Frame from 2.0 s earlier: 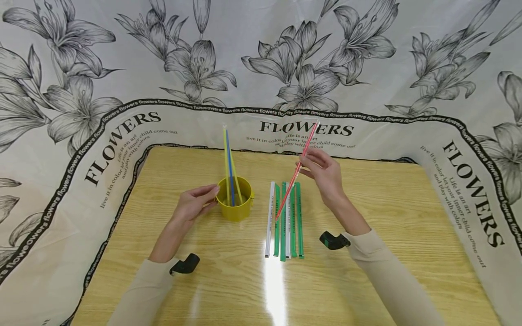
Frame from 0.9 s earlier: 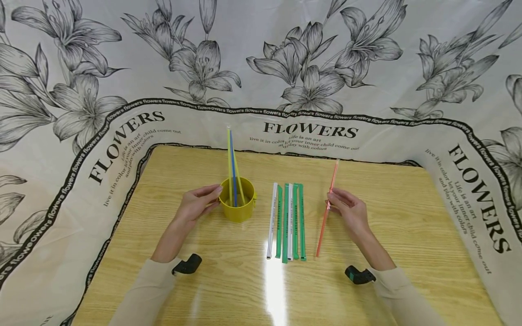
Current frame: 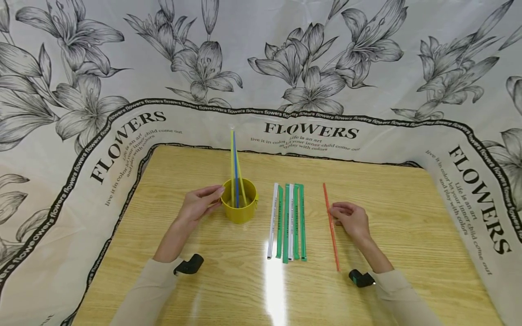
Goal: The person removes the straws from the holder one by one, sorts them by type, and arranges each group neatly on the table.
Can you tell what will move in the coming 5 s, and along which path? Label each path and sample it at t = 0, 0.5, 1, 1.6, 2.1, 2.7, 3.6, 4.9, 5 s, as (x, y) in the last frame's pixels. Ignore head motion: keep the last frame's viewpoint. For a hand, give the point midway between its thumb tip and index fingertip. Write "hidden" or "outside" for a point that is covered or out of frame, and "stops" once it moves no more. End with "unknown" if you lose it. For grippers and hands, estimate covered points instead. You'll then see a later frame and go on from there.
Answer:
yellow straw: (238, 168) (238, 168) (238, 168) (238, 168) (238, 168) (238, 168) (238, 168) (262, 163) (266, 159)
right hand: (339, 207) (339, 208) (339, 198) (325, 183) (307, 168) (283, 162) (254, 164) (270, 158) (273, 156)

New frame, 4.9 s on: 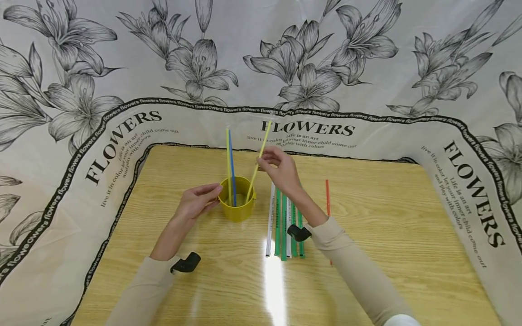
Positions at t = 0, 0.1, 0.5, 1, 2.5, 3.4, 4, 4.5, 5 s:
yellow straw: (259, 162) (262, 158) (280, 153) (301, 156) (333, 193) (340, 215) (336, 223) stops
right hand: (266, 157) (270, 155) (293, 142) (313, 144) (343, 180) (348, 199) (343, 205) (340, 206) (342, 198)

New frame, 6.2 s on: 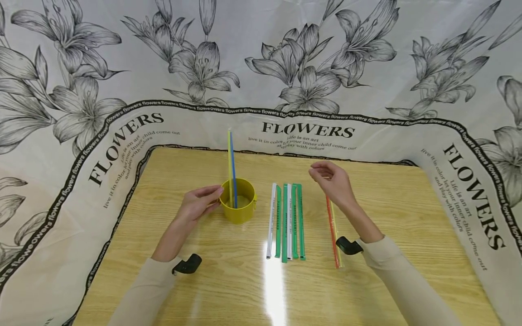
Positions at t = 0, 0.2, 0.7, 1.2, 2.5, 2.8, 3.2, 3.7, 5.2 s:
blue straw: (233, 169) (233, 169) (233, 169) (233, 169) (234, 169) (233, 169) (240, 168) (250, 166) (301, 156)
right hand: (319, 169) (311, 164) (290, 160) (272, 161) (242, 168) (241, 170) (247, 169) (257, 165) (313, 147)

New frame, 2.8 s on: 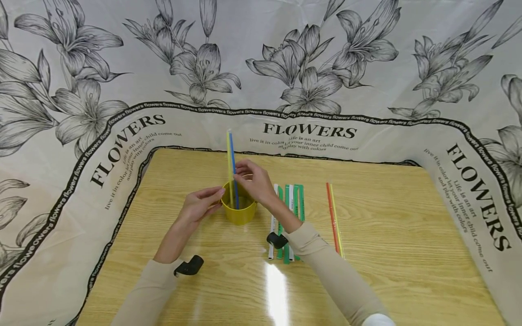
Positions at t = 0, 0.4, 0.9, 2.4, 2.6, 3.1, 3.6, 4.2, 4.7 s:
blue straw: (234, 170) (241, 169) (252, 167) (303, 156) (309, 162) (325, 173) (338, 185) (349, 202) (350, 215)
right hand: (242, 171) (248, 170) (258, 166) (315, 148) (321, 152) (335, 163) (346, 176) (356, 191) (357, 201)

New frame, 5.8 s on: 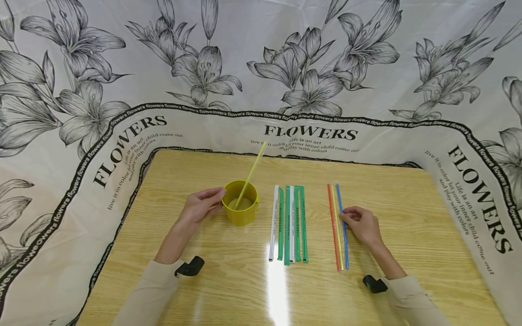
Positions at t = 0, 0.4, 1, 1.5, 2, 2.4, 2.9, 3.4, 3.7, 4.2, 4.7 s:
yellow straw: (250, 176) (250, 176) (250, 176) (250, 176) (250, 176) (250, 176) (250, 176) (250, 176) (251, 175) (257, 168) (278, 161)
right hand: (348, 212) (350, 208) (349, 191) (340, 176) (324, 161) (307, 157) (288, 155) (270, 159) (261, 164) (267, 159) (293, 141)

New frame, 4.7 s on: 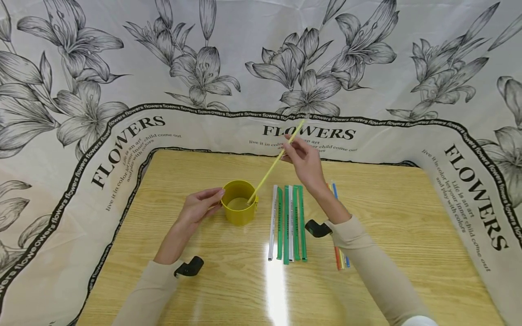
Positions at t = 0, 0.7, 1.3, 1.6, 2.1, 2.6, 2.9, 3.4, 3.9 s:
yellow straw: (277, 161) (304, 163) (322, 182) (331, 193) (346, 205) (354, 213) (354, 218) (348, 224) (346, 226)
right hand: (292, 140) (323, 140) (337, 157) (342, 168) (353, 182) (360, 189) (360, 192) (352, 199) (348, 201)

